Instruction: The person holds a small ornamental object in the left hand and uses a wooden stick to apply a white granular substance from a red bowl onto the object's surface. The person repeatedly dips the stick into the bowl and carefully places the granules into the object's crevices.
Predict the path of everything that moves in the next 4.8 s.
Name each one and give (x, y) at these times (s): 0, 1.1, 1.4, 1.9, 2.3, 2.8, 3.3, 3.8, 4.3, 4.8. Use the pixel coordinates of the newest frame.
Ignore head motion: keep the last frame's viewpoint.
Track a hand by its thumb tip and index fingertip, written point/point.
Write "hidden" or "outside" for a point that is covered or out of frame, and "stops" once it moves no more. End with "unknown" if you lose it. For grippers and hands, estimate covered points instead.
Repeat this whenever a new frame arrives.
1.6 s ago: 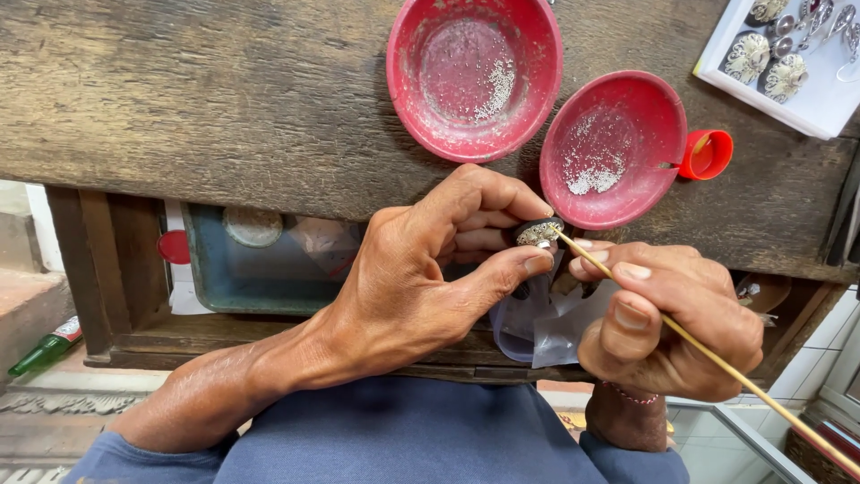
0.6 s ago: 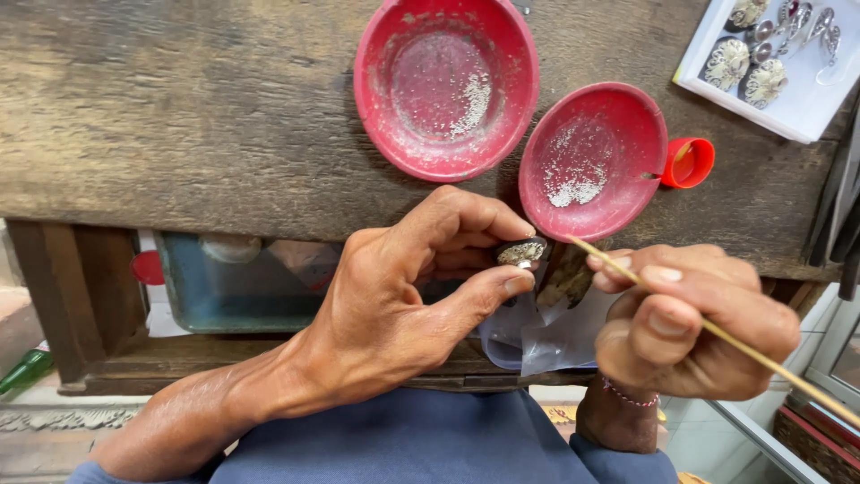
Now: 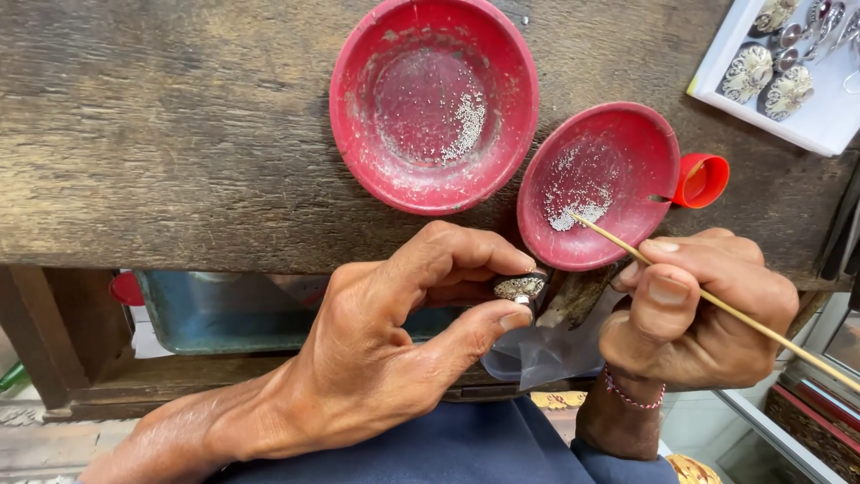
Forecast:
long thin wooden stick: (719, 302) (709, 298) (711, 299) (711, 298) (713, 299) (721, 329) (712, 339) stops
right hand: (672, 264)/(658, 250) (661, 265)/(651, 248) (662, 263)/(652, 250) (661, 257)/(647, 244) (660, 260)/(649, 246) (726, 326)/(695, 301) (681, 320)/(662, 298) (671, 314)/(659, 295) (673, 315)/(658, 295) (676, 323)/(660, 297)

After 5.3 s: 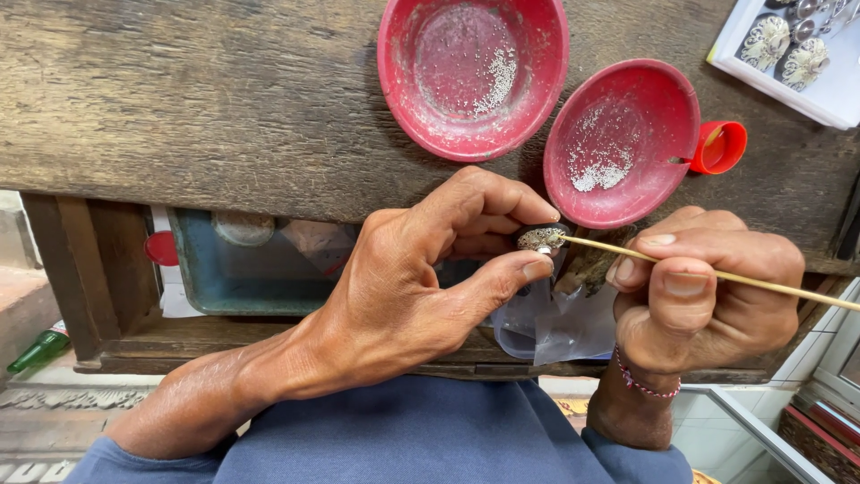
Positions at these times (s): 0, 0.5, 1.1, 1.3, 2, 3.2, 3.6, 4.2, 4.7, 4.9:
right hand: (688, 252)/(679, 248) (689, 257)/(679, 248) (692, 256)/(681, 248) (690, 252)/(677, 248) (689, 257)/(681, 250) (689, 255)/(676, 245) (687, 256)/(673, 246) (688, 252)/(665, 246) (684, 255)/(657, 246) (688, 259)/(652, 250)

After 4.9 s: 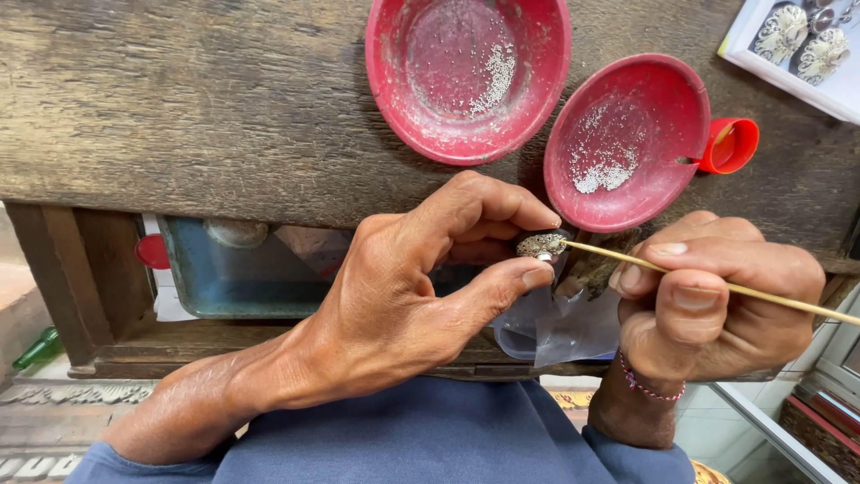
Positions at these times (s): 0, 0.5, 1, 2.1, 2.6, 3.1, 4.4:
long thin wooden stick: (726, 285) (725, 285) (797, 274) outside outside (742, 335) (735, 351)
right hand: (696, 268)/(658, 254) (700, 265)/(677, 252) (797, 261)/(782, 235) (858, 187)/(838, 179) outside/(854, 195) (705, 308)/(691, 280) (675, 317)/(655, 285)

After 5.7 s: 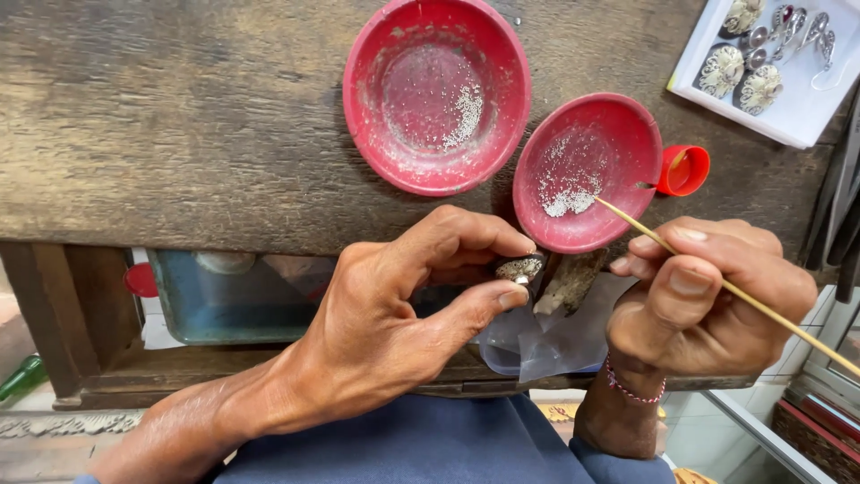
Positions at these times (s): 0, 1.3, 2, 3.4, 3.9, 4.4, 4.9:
long thin wooden stick: (734, 288) (695, 278) (719, 300) (692, 314) (690, 312) (715, 318) (742, 302)
right hand: (704, 259)/(695, 241) (644, 243)/(639, 233) (704, 293)/(690, 264) (662, 305)/(650, 273) (662, 302)/(644, 272) (697, 316)/(683, 275) (728, 285)/(729, 255)

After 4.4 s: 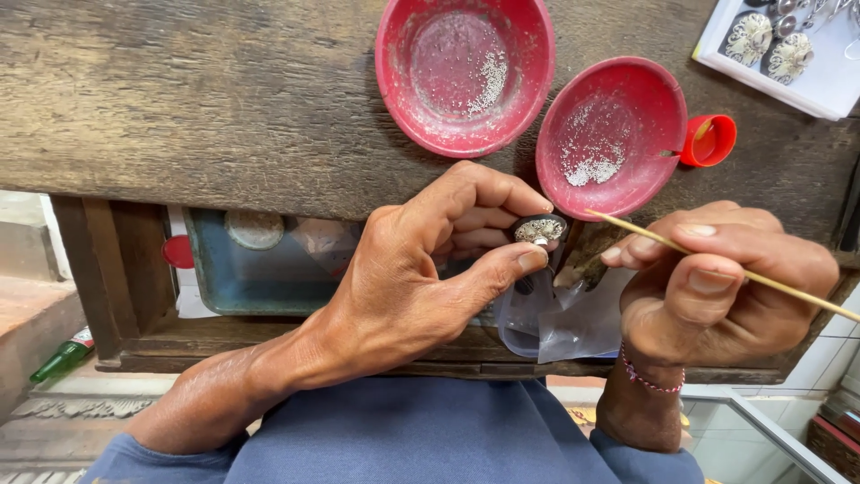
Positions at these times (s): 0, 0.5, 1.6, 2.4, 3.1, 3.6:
long thin wooden stick: (736, 270) (764, 258) outside (792, 276) (708, 332) (705, 335)
right hand: (717, 264)/(704, 233) (749, 236)/(752, 214) (808, 169)/(795, 171) (784, 258)/(773, 244) (646, 291)/(650, 271) (636, 290)/(639, 268)

